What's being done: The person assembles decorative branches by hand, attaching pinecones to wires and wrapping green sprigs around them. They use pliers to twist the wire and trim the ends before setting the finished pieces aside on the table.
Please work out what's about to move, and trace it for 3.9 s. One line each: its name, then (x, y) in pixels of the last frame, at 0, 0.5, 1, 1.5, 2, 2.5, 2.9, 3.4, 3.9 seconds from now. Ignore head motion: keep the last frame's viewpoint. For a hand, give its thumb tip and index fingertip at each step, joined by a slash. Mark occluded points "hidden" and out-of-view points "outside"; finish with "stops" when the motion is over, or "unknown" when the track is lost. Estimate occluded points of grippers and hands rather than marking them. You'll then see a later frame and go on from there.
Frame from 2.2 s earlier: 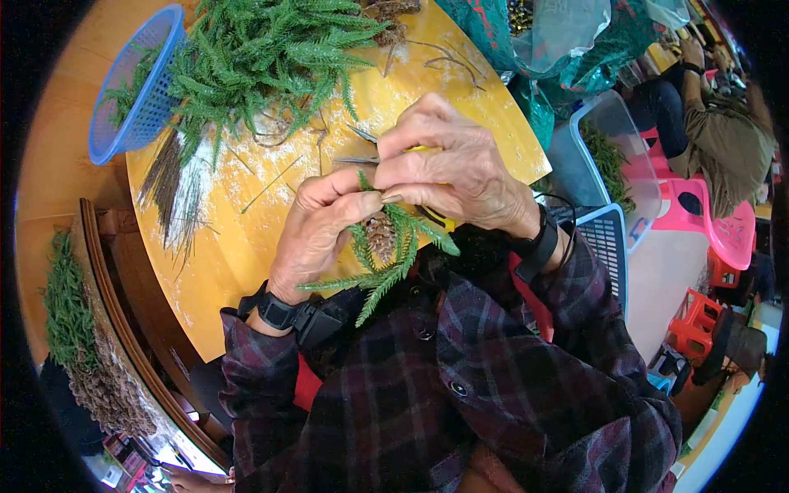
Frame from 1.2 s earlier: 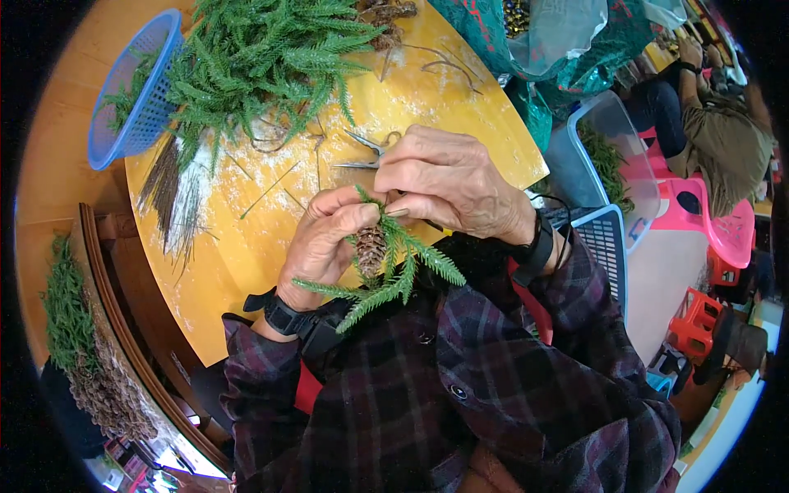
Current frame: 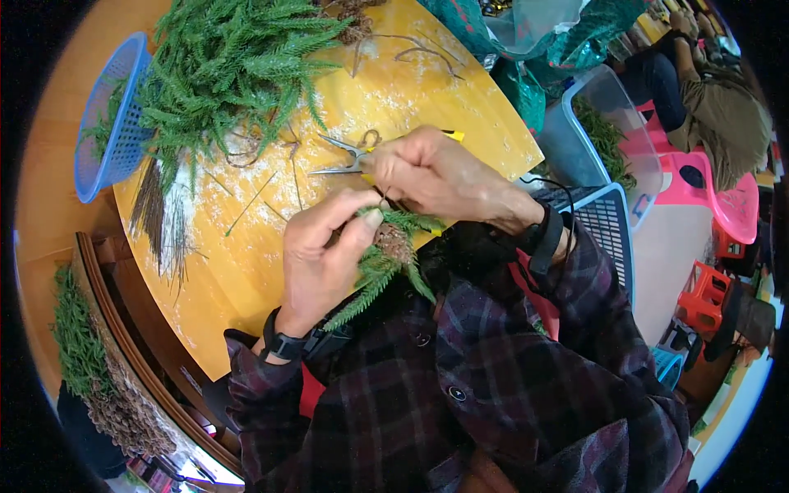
green sprig decoration with pinecone: (390, 244) (365, 261) (349, 273) (352, 283) (312, 219) (307, 223) (296, 214) (297, 217) (300, 223)
yellow and black pliers: (364, 161) (364, 161) (364, 161) (364, 161) (364, 161) (364, 161) (364, 161) (364, 161) (389, 189)
left hand: (372, 216)/(376, 202) (340, 216)/(380, 205) (336, 231)/(364, 223) (337, 233)/(358, 227) (299, 190)/(306, 179) (291, 200)/(288, 168) (274, 185)/(281, 169) (275, 183)/(279, 166) (273, 190)/(285, 185)
right hand: (373, 182)/(392, 182) (375, 221)/(379, 199) (372, 240)/(367, 210) (371, 244)/(394, 221) (346, 173)/(370, 151) (359, 201)/(360, 138) (373, 205)/(366, 138) (385, 226)/(366, 142) (393, 236)/(366, 151)

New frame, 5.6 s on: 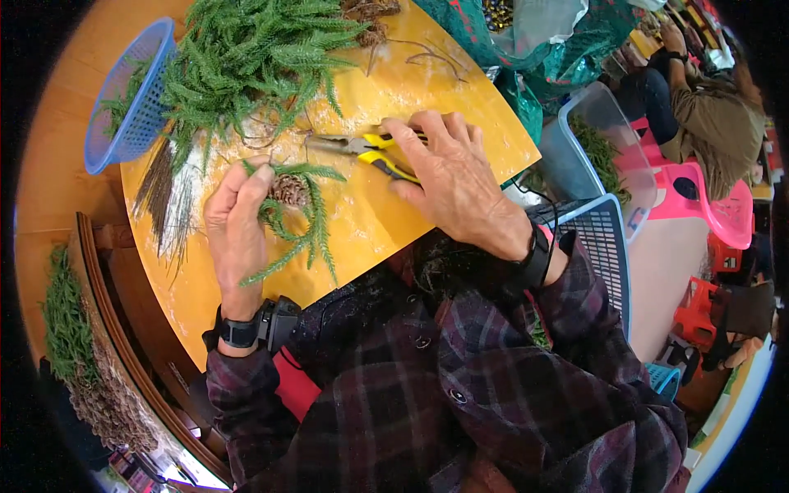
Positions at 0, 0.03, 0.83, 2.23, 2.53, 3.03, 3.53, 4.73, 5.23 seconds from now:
green sprig decoration with pinecone: (292, 197) (295, 198) (309, 200) (313, 209) (314, 207) (323, 211) (324, 216) (326, 206) (329, 190)
yellow and black pliers: (364, 147) (368, 143) (366, 161) (376, 191) (373, 187) (375, 196) (379, 197) (381, 172) (390, 142)
left hand: (262, 171)/(271, 160) (264, 173)/(273, 161) (280, 173)/(292, 164) (299, 188)/(300, 172) (297, 186)/(299, 171) (302, 192)/(302, 176) (304, 193)/(308, 178) (294, 176)/(310, 175) (296, 171)/(307, 160)
right hand: (399, 191)/(393, 126) (400, 188)/(395, 126) (401, 192)/(399, 147) (413, 228)/(408, 200) (408, 237)/(400, 214) (410, 240)/(400, 217) (409, 242)/(399, 225) (402, 208)/(404, 195) (416, 156)/(429, 133)

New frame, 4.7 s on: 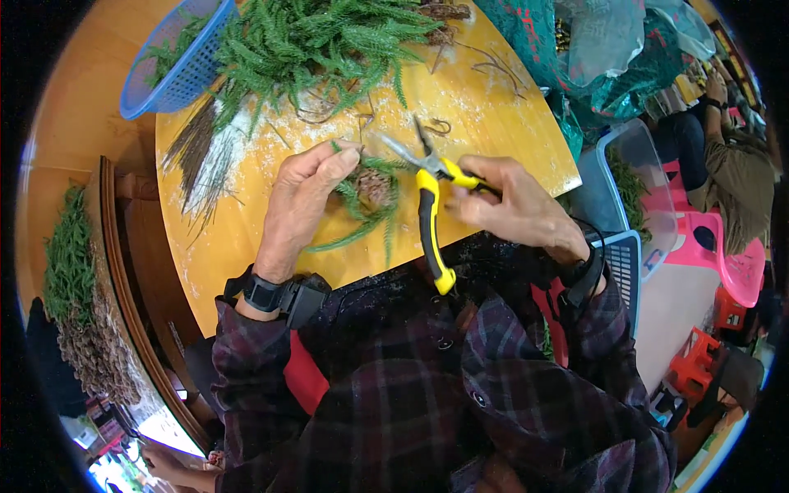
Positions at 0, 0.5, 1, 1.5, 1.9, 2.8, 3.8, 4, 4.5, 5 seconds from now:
green sprig decoration with pinecone: (372, 192) (378, 178) (442, 192) (418, 153) (398, 146) hidden hidden hidden hidden hidden
yellow and black pliers: (434, 169) (445, 142) (448, 126) stops
thin wire: hidden hidden hidden hidden hidden hidden (215, 181) (253, 197) (397, 157) (474, 79)
left hand: (346, 157)/(360, 159) (349, 153)/(360, 144) (429, 175)/(438, 161) (407, 155)/(398, 109) (385, 153)/(379, 104) (176, 88)/(176, 86) (193, 158)/(201, 160) (245, 156)/(257, 157) (378, 173)/(387, 185) (398, 89)/(408, 68)
right hand: (450, 208)/(452, 195) (469, 160)/(484, 141) (441, 214)/(443, 156) (412, 169)/(425, 114) (404, 176)/(417, 107) (438, 166)/(438, 117) (425, 174)/(421, 145) (403, 181)/(397, 167) (418, 127)/(407, 144) (462, 89)/(433, 96)

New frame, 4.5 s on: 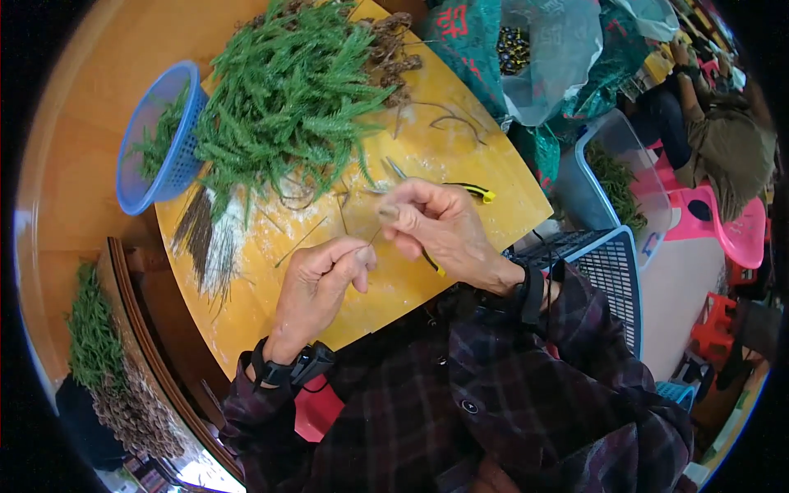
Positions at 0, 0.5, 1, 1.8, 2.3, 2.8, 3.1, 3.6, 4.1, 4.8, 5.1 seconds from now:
thin wire: (375, 237) (430, 151) (385, 205) hidden hidden hidden hidden hidden hidden hidden hidden
pile of green sprigs: (290, 101) (290, 101) (290, 101) (250, 71) (270, 88) stops
tangle of wired pinecones: (390, 57) (390, 57) (390, 57) (390, 57) (390, 57) (377, 73) (363, 95) (337, 114) (317, 128) (370, 90) (373, 90)
left hand: (361, 253)/(372, 259) (366, 167)/(372, 144) (353, 181)/(358, 172) (285, 81)/(292, 69) (363, 92)/(362, 83) (342, 111)/(342, 111) (326, 136)/(331, 129) (305, 146)/(314, 125) (225, 197)/(238, 186) (348, 134)/(338, 112) (338, 141)/(331, 122)
right hand: (387, 211)/(381, 224) (420, 167)/(396, 175) (390, 214)/(372, 226) (400, 200)/(387, 214) (398, 202)/(380, 214) (393, 212)/(381, 224) (382, 235)/(375, 245) (340, 259)/(351, 257) (285, 260)/(301, 251) (429, 119)/(411, 125) (405, 158)/(393, 162)

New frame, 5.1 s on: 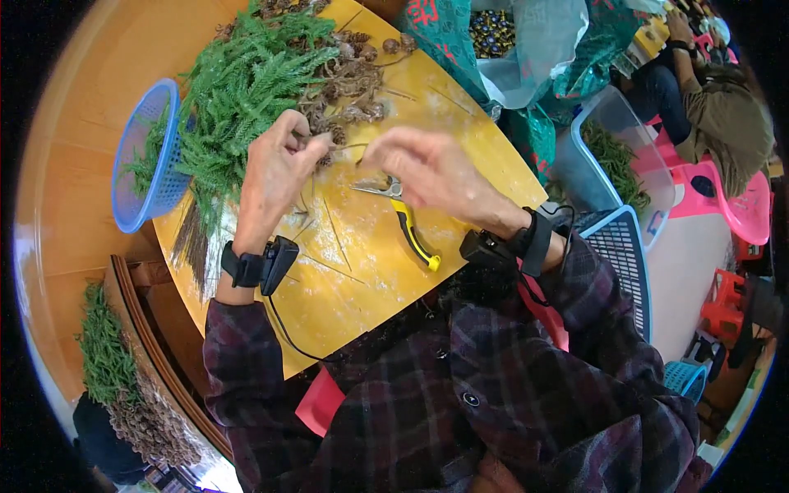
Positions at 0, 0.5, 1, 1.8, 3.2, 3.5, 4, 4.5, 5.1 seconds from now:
tangle of wired pinecones: (345, 89) (350, 76) (355, 103) (351, 121) (357, 126) (360, 116) (365, 114) (361, 107) (339, 111)
small brown pinecone: hidden hidden (385, 124) hidden (427, 133) (400, 130) (389, 150) (392, 135) (388, 165)
left hand: (317, 144)/(309, 126) (351, 122)/(359, 92) (335, 118)/(343, 126) (361, 174)/(370, 158) (331, 134)/(327, 167) (342, 124)/(332, 158) (359, 132)/(348, 169) (350, 117)/(352, 154) (297, 87)/(305, 115)
right hand: (381, 155)/(371, 161) (380, 205)/(362, 205) (375, 132)/(375, 105) (375, 173)/(381, 162) (393, 107)/(403, 151) (362, 139)/(366, 147) (350, 163)/(354, 170) (352, 152)/(371, 172) (382, 171)/(394, 158)

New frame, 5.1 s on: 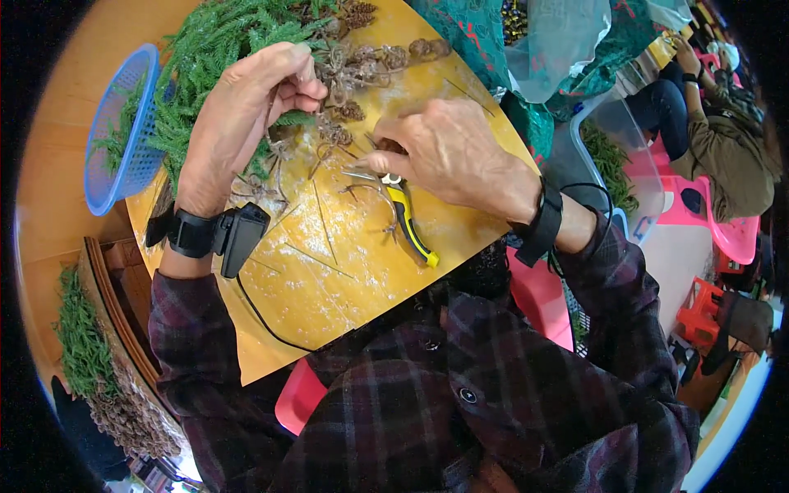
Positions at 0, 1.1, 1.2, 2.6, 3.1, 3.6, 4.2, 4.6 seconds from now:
tangle of wired pinecones: (345, 80) (337, 77) (337, 76) (349, 75) (348, 77) (335, 70) (336, 80) (330, 87)
small brown pinecone: hidden (324, 155) (324, 155) (360, 121) (357, 151) (357, 159) (332, 182) (332, 182)
left hand: (296, 50)/(303, 83) (317, 127)/(322, 101) (319, 131)/(324, 104) (312, 118)/(311, 104) (315, 137)/(315, 119) (301, 114)/(295, 106) (285, 139)/(287, 113) (265, 130)/(278, 90)
right hand: (382, 153)/(396, 139) (352, 123)/(339, 113) (353, 125)/(341, 116) (373, 119)/(394, 148) (314, 124)/(354, 163) (342, 171)/(354, 167) (412, 93)/(412, 83) (379, 86)/(392, 87)

